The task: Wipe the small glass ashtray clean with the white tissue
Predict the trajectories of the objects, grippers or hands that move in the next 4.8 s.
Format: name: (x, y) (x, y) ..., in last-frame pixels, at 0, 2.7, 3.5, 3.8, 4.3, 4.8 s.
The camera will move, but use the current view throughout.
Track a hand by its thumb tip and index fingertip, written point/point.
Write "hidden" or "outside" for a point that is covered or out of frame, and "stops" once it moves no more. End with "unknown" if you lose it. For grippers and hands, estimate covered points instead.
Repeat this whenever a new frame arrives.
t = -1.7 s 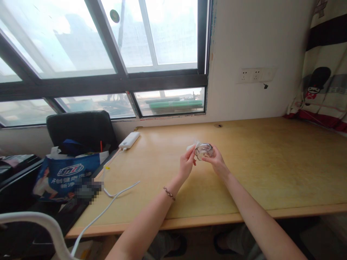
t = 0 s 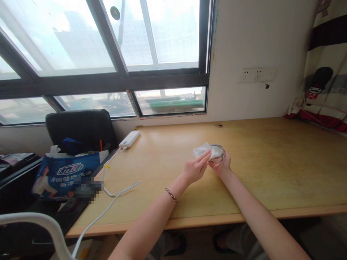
small glass ashtray: (217, 155) hidden (204, 167) (204, 171) (206, 159) (210, 156)
white tissue: (206, 151) (204, 154) (206, 159) (206, 164) (202, 156) (206, 154)
left hand: (208, 164)/(213, 155) (201, 156)/(204, 153) (203, 157)/(207, 159) (206, 160)/(209, 159) (200, 153)/(201, 151) (200, 159)/(206, 152)

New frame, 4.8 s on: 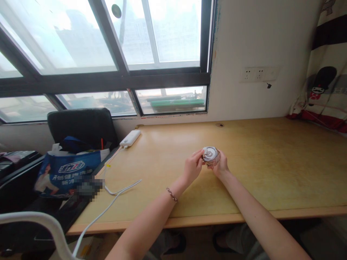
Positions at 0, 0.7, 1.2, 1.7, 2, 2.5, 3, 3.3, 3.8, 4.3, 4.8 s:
small glass ashtray: (211, 156) (216, 152) (213, 153) (210, 156) (207, 158) (215, 151) (205, 153) (204, 151) (206, 151) (205, 152) (208, 150)
white tissue: (207, 153) (202, 154) (210, 156) (205, 152) (199, 153) (206, 165) (202, 162) (198, 162) (194, 155) (194, 155) (203, 163)
left hand: (201, 159)/(207, 151) (204, 164)/(209, 153) (211, 171)/(218, 160) (206, 163)/(212, 153) (198, 157)/(204, 153) (208, 161)/(212, 159) (199, 151)/(208, 156) (194, 149)/(205, 155) (195, 149)/(198, 151) (191, 147)/(198, 147) (200, 152)/(205, 162)
right hand: (216, 150)/(207, 151) (223, 150)/(216, 148) (221, 150)/(214, 150) unknown

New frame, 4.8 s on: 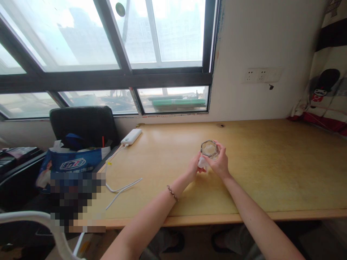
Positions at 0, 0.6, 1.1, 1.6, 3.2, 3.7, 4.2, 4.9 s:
small glass ashtray: (210, 149) (203, 150) (202, 151) (215, 145) (243, 132) stops
left hand: (201, 152)/(206, 162) (199, 151)/(202, 155) (197, 152)/(201, 156) (204, 157)/(203, 157) (198, 151)/(201, 154) (198, 151)/(203, 158) (198, 152)/(200, 155) (200, 156)/(203, 156)
right hand: (205, 156)/(216, 144) (201, 159)/(209, 146) (202, 160)/(199, 156) (215, 150)/(214, 148) (214, 140)/(214, 139) (212, 149)/(211, 152) (206, 153)/(207, 147) (204, 158)/(203, 151)

